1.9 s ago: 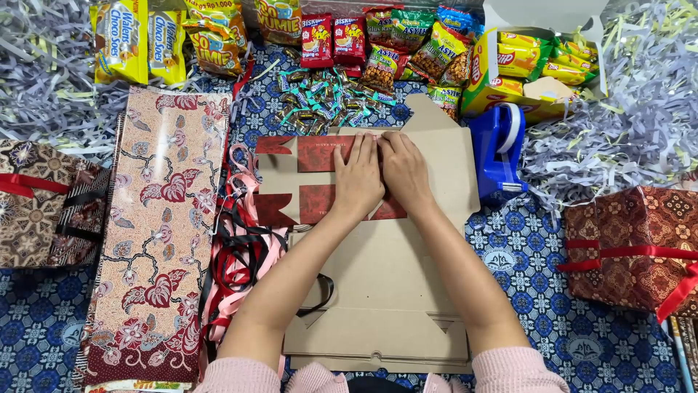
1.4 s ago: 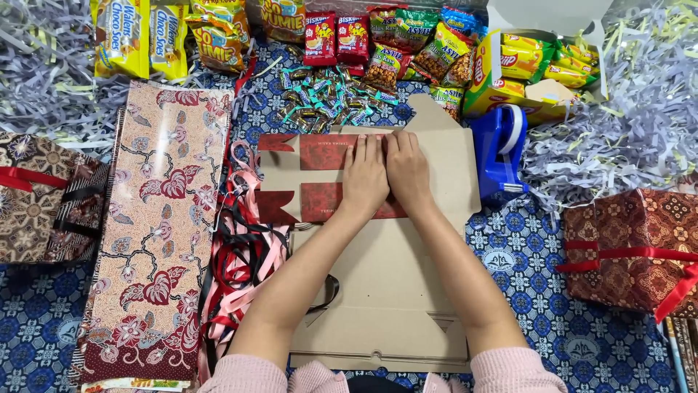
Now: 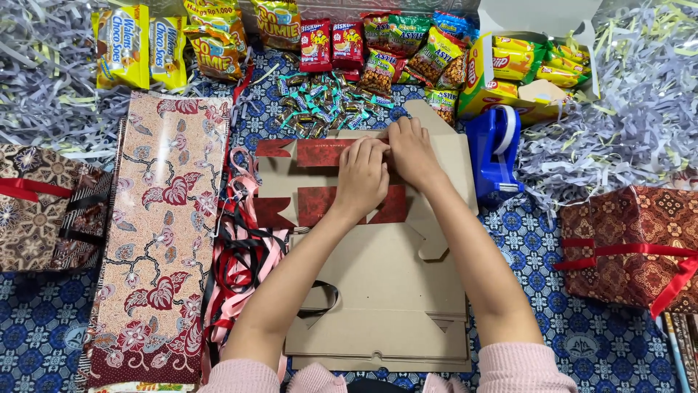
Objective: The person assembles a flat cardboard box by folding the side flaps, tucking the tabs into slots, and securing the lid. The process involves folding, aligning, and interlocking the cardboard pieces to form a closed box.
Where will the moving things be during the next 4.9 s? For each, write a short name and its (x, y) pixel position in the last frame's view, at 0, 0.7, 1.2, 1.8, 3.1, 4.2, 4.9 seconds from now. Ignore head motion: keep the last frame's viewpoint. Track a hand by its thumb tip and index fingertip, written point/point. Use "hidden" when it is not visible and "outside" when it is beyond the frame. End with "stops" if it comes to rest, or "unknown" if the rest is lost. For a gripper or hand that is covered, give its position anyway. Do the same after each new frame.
cardboard gift box with red patterned print: (369, 181) (383, 194) (423, 200) (435, 168) (374, 160) (376, 158) (378, 151)
pink ribbon: (244, 194) (244, 194) (259, 192) (282, 181) (268, 179) stops
left hand: (383, 168)/(386, 149) (375, 196)/(377, 173) (318, 162)/(317, 147) (260, 164)/(262, 146) (360, 195)/(341, 181) (351, 178)/(337, 154) (337, 195)/(340, 183)
right hand: (391, 146)/(393, 139) (418, 159)/(416, 151) (490, 164)/(495, 165) (495, 151)/(502, 155) (392, 183)/(387, 156) (415, 265)/(377, 214) (431, 165)/(428, 157)

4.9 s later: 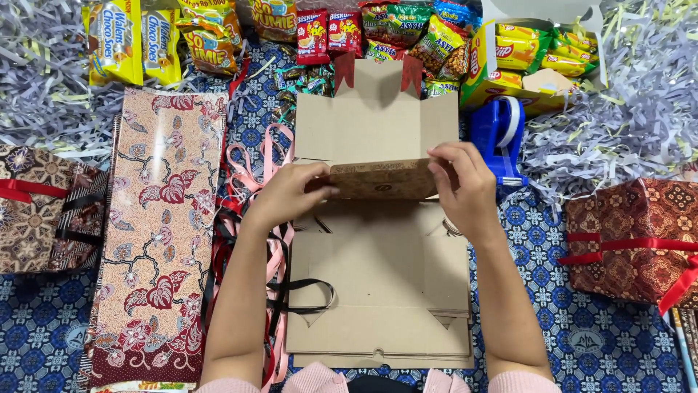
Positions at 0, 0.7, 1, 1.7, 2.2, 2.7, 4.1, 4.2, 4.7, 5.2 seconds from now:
left hand: (336, 193)/(339, 181) (371, 188)/(367, 153) (371, 189)/(366, 157) (349, 198)/(358, 166) (359, 199)/(357, 169) (367, 197)/(355, 168) stops
right hand: (432, 161)/(429, 153) (384, 177)/(395, 145) (383, 181)/(381, 153) (382, 181)/(375, 157) (382, 181)/(374, 157) (368, 191)/(374, 158) (385, 200)/(393, 159) (392, 201)/(397, 159) (399, 202)/(403, 157) (412, 200)/(410, 160)

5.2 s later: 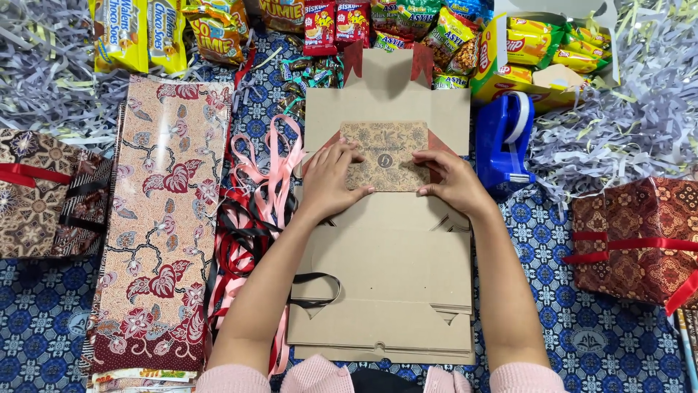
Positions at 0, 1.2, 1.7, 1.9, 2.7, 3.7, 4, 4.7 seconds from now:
left hand: (372, 192)/(361, 162) (377, 191)/(359, 164) (381, 192)/(361, 163) (376, 196)/(361, 163) (358, 194)/(364, 162) (374, 191)/(361, 163) stops
right hand: (416, 195)/(415, 154) (390, 189)/(400, 170) (388, 186)/(401, 171) (386, 189)/(400, 171) (403, 190)/(402, 167) (397, 187)/(399, 169) (388, 191)/(399, 168) (391, 189)/(400, 169)

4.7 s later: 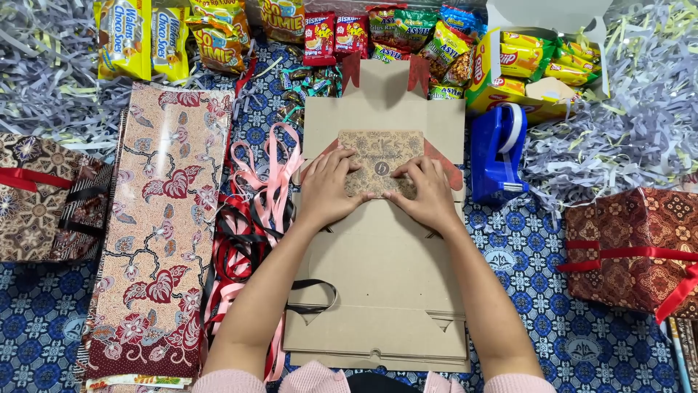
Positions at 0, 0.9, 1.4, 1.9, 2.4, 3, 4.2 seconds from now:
left hand: (375, 198)/(357, 171) (366, 200)/(360, 168) (358, 200)/(360, 169) (351, 202)/(360, 169) (372, 197)/(356, 171) stops
right hand: (388, 197)/(396, 177) (390, 196)/(394, 178) (390, 196)/(395, 177) (393, 196)/(392, 177) (399, 196)/(396, 177) (401, 196)/(398, 176) (405, 194)/(402, 176)

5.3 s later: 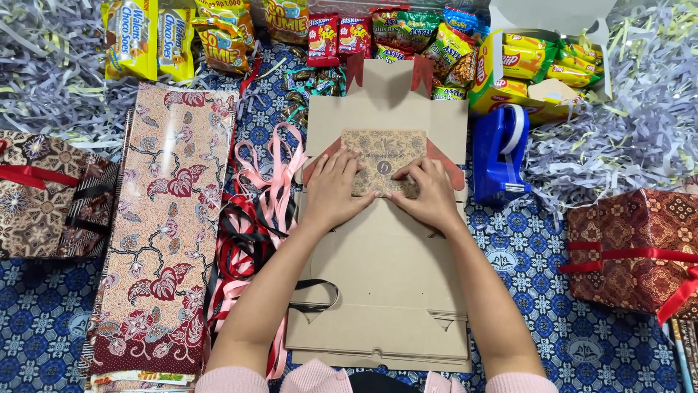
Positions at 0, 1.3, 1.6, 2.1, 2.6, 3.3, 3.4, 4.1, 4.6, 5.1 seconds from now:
cardboard gift box with red patterned print: (386, 138) (386, 138) (387, 138) (390, 139) (389, 146) stops
left hand: (378, 195)/(361, 173) (373, 182)/(354, 165) (356, 167)/(332, 144) (360, 164)/(337, 135) (365, 165)/(356, 165) (381, 183)/(377, 189) (378, 185)/(376, 193) (378, 190)/(385, 193) (369, 189)/(376, 190) (356, 183)/(368, 183)
right hand: (392, 198)/(397, 179) (402, 191)/(407, 171) (414, 169)/(425, 145) (426, 163)/(438, 139) (427, 171)/(440, 171) (429, 186)/(439, 191) (426, 192)/(428, 187) (403, 193)/(401, 197) (408, 193)/(406, 189) (420, 195)/(421, 173)

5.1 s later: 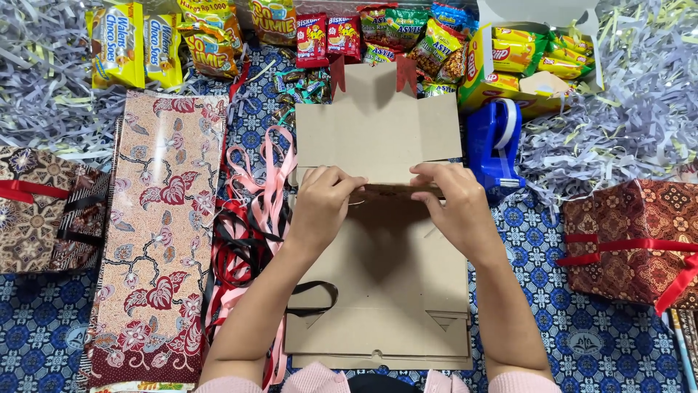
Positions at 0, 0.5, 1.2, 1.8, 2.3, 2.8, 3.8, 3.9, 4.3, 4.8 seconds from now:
left hand: (349, 184)/(361, 184) (351, 183)/(352, 185) (376, 194)/(378, 187) (365, 194)/(369, 197) (359, 193)/(361, 193) (343, 185)/(350, 183) (338, 176)/(335, 162) (340, 177)/(333, 163) (343, 174)/(337, 167) (342, 173)/(335, 169)
right hand: (414, 194)/(414, 172) (432, 185)/(428, 187) (401, 189)/(396, 189) (404, 192)/(398, 199) (412, 186)/(405, 191) (422, 184)/(419, 186) (433, 186)/(441, 163) (439, 189)/(447, 165) (429, 183)/(434, 175) (427, 180)/(447, 173)

